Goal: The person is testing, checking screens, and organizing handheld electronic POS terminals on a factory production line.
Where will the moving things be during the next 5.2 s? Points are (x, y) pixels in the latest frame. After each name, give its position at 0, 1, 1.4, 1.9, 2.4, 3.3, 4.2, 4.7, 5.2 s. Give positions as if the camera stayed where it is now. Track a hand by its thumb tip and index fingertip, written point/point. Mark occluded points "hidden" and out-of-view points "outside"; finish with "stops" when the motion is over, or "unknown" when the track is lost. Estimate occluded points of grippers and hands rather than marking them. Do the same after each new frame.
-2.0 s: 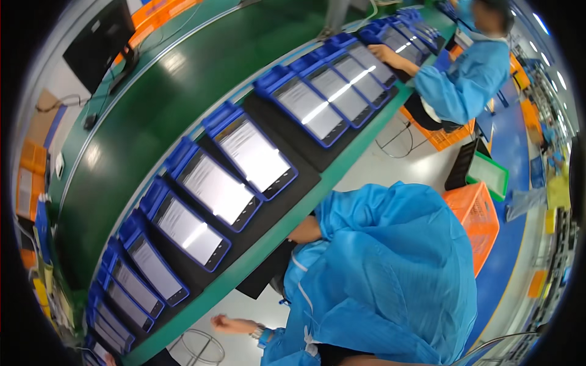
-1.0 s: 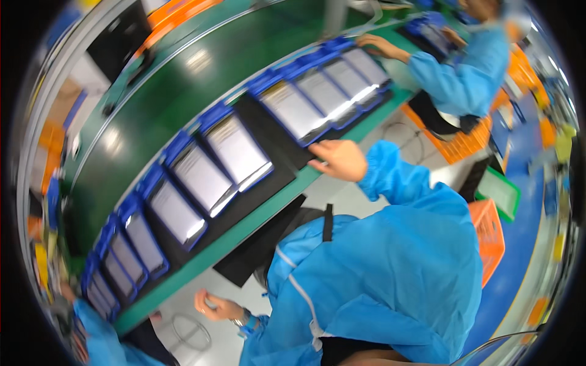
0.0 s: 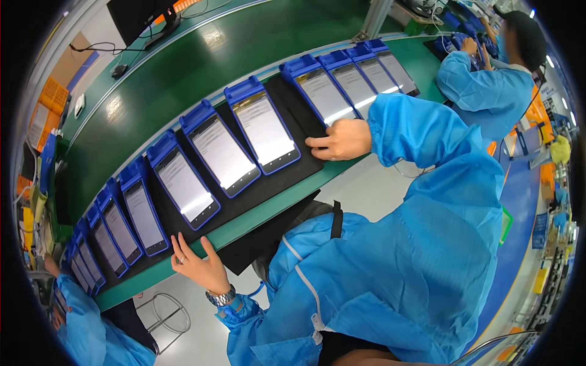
black mat with four blue POS terminals: (351, 87) (339, 92) (341, 92) (343, 95) (346, 99) (380, 78) stops
black mat with three blue POS terminals: (225, 156) (225, 156) (225, 156) (225, 156) (225, 156) (225, 156) (270, 127) stops
left hand: (202, 240)/(180, 235) (206, 240)/(180, 232) (293, 215)/(285, 202) (341, 155)/(311, 124) (342, 154)/(315, 119) (232, 219)/(224, 204) (209, 210)/(193, 198) (167, 203)/(165, 202) (179, 183)/(177, 177)
right hand: (330, 155)/(322, 149) (306, 113)/(300, 109) (349, 38)/(341, 28) (414, 93)/(412, 92) (425, 107)/(421, 110) (321, 146)/(312, 135) (369, 105)/(365, 102) (329, 153)/(324, 152) (329, 155)/(323, 154)

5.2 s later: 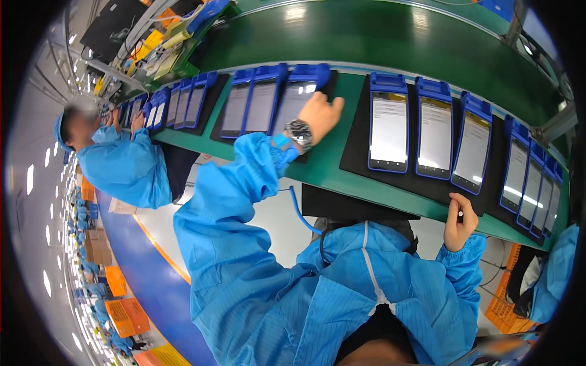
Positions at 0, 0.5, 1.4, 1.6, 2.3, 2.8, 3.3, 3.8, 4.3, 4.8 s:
black mat with three blue POS terminals: (432, 139) (432, 139) (432, 139) (432, 139) (432, 139) (432, 139) (432, 139) (432, 139) (432, 139) (420, 140)
black mat with three blue POS terminals: (264, 105) (286, 113) stops
black mat with three blue POS terminals: (186, 104) (186, 104) (183, 106) (192, 103) (210, 103) stops
left hand: (330, 112)/(332, 107) (263, 93)/(264, 89) (208, 107)/(211, 100) (213, 111)/(215, 105) (232, 152)/(235, 149) (280, 326)/(223, 328) (269, 309)/(232, 310) (286, 295)/(259, 310) (314, 184)/(320, 184) (356, 190)/(361, 186)
right hand: (454, 201)/(452, 196) (455, 195)/(454, 190) (460, 207)/(458, 198) (458, 208)/(457, 200) (455, 197)/(453, 189) (449, 195)/(449, 190) (449, 192)/(448, 188) (446, 194)/(445, 189) (479, 206)/(490, 198) (479, 189)/(475, 194)

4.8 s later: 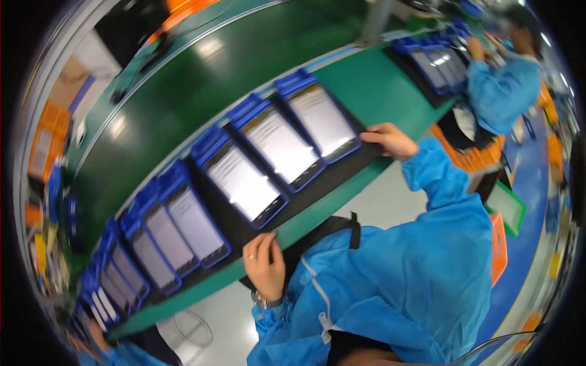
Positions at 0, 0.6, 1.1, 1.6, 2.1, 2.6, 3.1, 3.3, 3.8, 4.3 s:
black mat with three blue POS terminals: (282, 148) (357, 111) (355, 100) stops
black mat with three blue POS terminals: (169, 234) (169, 234) (169, 234) (168, 229) (172, 229) (179, 235) (180, 232) (176, 233) (186, 229) (188, 226)
black mat with three blue POS terminals: (117, 274) (117, 274) (117, 274) (117, 274) (117, 274) (117, 274) (117, 274) (117, 274) (136, 262) (137, 260)
left hand: (272, 242)/(271, 237) (351, 207)/(356, 200) (246, 263)/(250, 260) (202, 286)/(195, 281) (168, 289)/(158, 283) (181, 288)/(169, 278) (186, 282)/(160, 268) (174, 285)/(161, 269) (127, 296)/(120, 295) (121, 293)/(122, 293)
right hand: (362, 135)/(364, 140) (431, 92)/(433, 93) (248, 211)/(238, 200) (204, 200)/(219, 204) (212, 198)/(218, 198) (235, 195)/(240, 201) (227, 191)/(222, 194) (228, 183)/(226, 189) (236, 181)/(234, 182) (241, 182)/(239, 180)

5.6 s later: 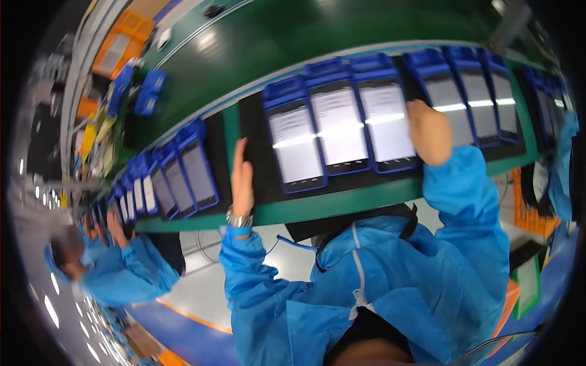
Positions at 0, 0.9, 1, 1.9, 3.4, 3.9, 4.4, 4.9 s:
black mat with three blue POS terminals: (180, 180) (179, 182) (180, 182) (212, 174) (196, 172) stops
left hand: (245, 161)/(242, 139) (224, 154)/(224, 145) (224, 154)/(224, 145) (157, 183)/(165, 177) (243, 209)/(252, 188) (280, 208)/(272, 189) (265, 227)/(258, 227) (312, 216)/(309, 210)
right hand: (412, 112)/(414, 112) (431, 116)/(424, 111) (430, 117)/(423, 112) (427, 117)/(421, 113) (412, 124)/(411, 121) (462, 161)/(457, 163) (461, 165)/(462, 174) (460, 164)/(462, 173)

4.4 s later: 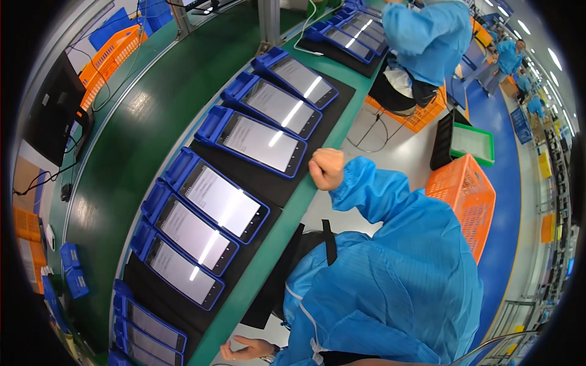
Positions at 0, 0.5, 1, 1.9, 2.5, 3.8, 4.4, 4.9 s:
black mat with three blue POS terminals: (278, 113) (278, 113) (278, 113) (272, 114) (302, 106) (319, 61) stops
black mat with three blue POS terminals: (194, 232) (194, 232) (194, 232) (194, 232) (194, 232) (198, 234) (208, 208) (245, 153)
left hand: (232, 339)/(227, 343) (255, 300)/(249, 298) (266, 309)/(251, 314) (301, 263)/(303, 254) (310, 189)/(292, 175) (209, 310)/(191, 307) (211, 288)/(195, 282) (192, 294)/(178, 287)
right hand: (311, 163)/(319, 168) (311, 163)/(318, 167) (308, 183)/(315, 185) (338, 86)/(345, 85) (359, 82)/(360, 92) (258, 175)/(261, 185) (257, 151)/(260, 157) (314, 113)/(310, 109)

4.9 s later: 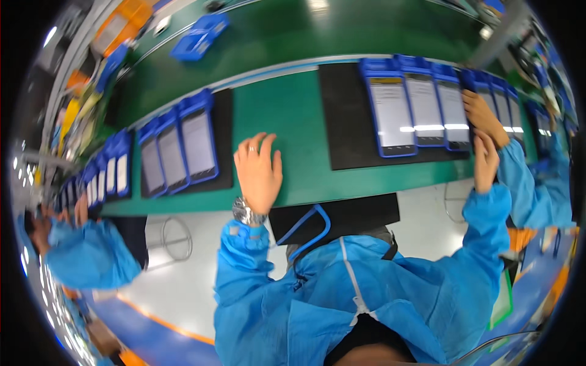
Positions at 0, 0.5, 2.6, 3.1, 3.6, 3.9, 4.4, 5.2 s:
black mat with three blue POS terminals: (177, 151) (177, 151) (280, 129) stops
black mat with three white-screened blue POS terminals: (113, 172) (113, 172) (113, 172) (105, 179) (104, 178) (102, 180) (103, 183) (148, 163)
left hand: (277, 154)/(275, 137) (227, 139)/(223, 134) (188, 116)/(205, 102) (135, 171)/(130, 166) (123, 182)/(112, 177) (123, 177)/(118, 175) (121, 182)/(122, 173) (197, 157)/(196, 151)
right hand: (475, 137)/(473, 133) (434, 176)/(432, 167) (386, 200)/(388, 194) (390, 201)/(393, 197) unknown

